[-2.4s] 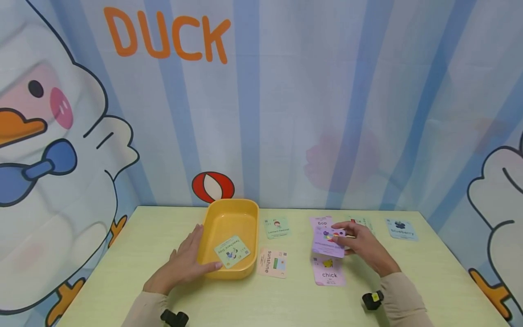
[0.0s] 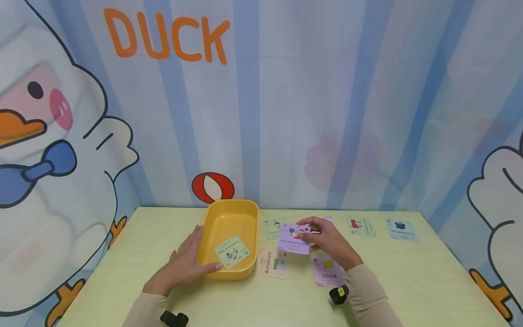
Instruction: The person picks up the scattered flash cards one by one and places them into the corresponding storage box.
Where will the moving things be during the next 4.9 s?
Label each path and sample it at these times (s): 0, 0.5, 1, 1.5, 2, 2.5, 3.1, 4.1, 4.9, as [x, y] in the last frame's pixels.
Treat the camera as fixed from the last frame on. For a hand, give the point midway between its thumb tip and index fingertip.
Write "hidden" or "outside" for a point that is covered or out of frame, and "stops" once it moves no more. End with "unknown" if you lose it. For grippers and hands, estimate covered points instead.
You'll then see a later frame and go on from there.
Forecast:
purple amusement park flash card: [294, 239] [289, 238] [284, 237] [278, 238] [273, 238] [268, 239] [263, 240] [255, 242] [245, 242]
right hand: [294, 225] [289, 224] [286, 224] [279, 224] [275, 225] [270, 225] [265, 226] [257, 227] [249, 227]

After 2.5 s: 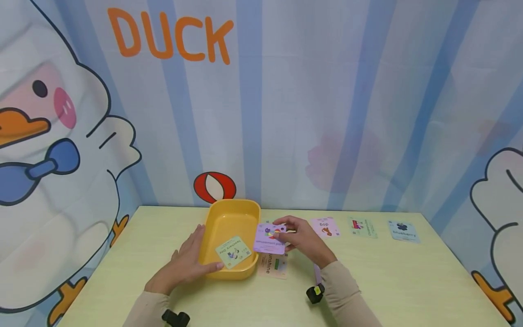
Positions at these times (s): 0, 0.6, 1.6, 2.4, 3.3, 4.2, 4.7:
purple amusement park flash card: [270, 239] [264, 240] [256, 242] [247, 242] [241, 241] [235, 241] [234, 242]
right hand: [271, 225] [267, 225] [259, 227] [250, 227] [245, 226] [239, 227] [240, 228]

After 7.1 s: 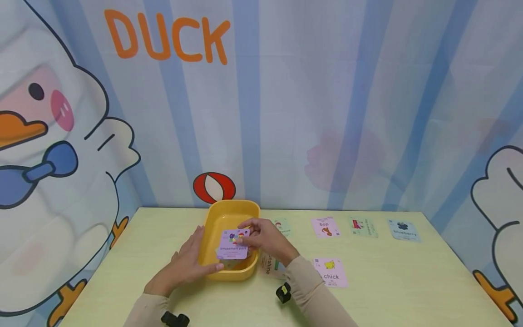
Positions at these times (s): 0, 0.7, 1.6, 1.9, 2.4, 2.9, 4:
purple amusement park flash card: [234, 244] [233, 245] [222, 258] stops

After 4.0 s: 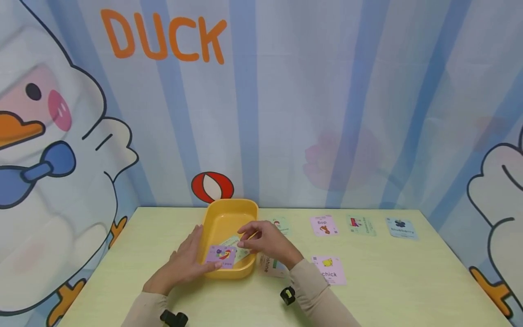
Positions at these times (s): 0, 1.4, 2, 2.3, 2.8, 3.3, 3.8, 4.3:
right hand: [240, 233] [255, 235] [271, 236] [281, 237] [299, 234] [314, 234] [323, 238] [326, 244]

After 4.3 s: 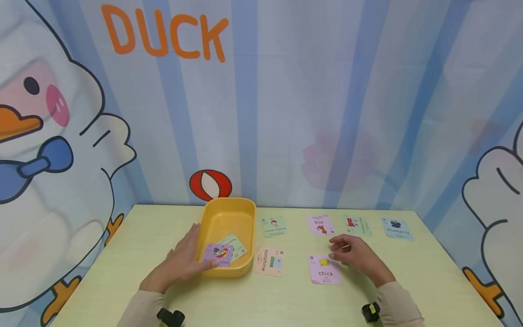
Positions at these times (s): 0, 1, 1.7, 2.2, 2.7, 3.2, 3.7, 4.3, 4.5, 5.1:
right hand: [323, 243] [322, 250] [323, 255] [322, 257] [323, 257] [322, 257] [322, 256] [321, 253] stops

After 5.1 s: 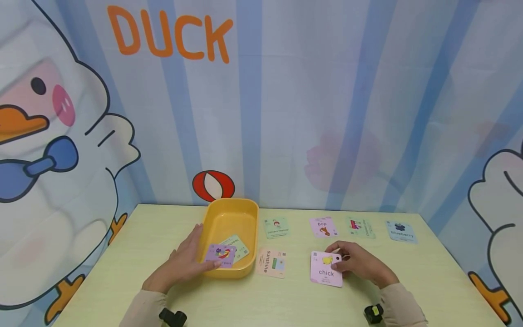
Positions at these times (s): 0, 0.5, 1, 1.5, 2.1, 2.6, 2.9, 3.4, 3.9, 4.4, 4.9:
pink chick flash card: [326, 269] [325, 267] [325, 263] [325, 259] [324, 255] [322, 251] [319, 249] [314, 248] [310, 247] [306, 246] [303, 244]
right hand: [322, 252] [322, 250] [322, 246] [323, 242] [322, 238] [321, 236] [318, 234] [314, 232] [310, 232] [306, 230] [303, 229]

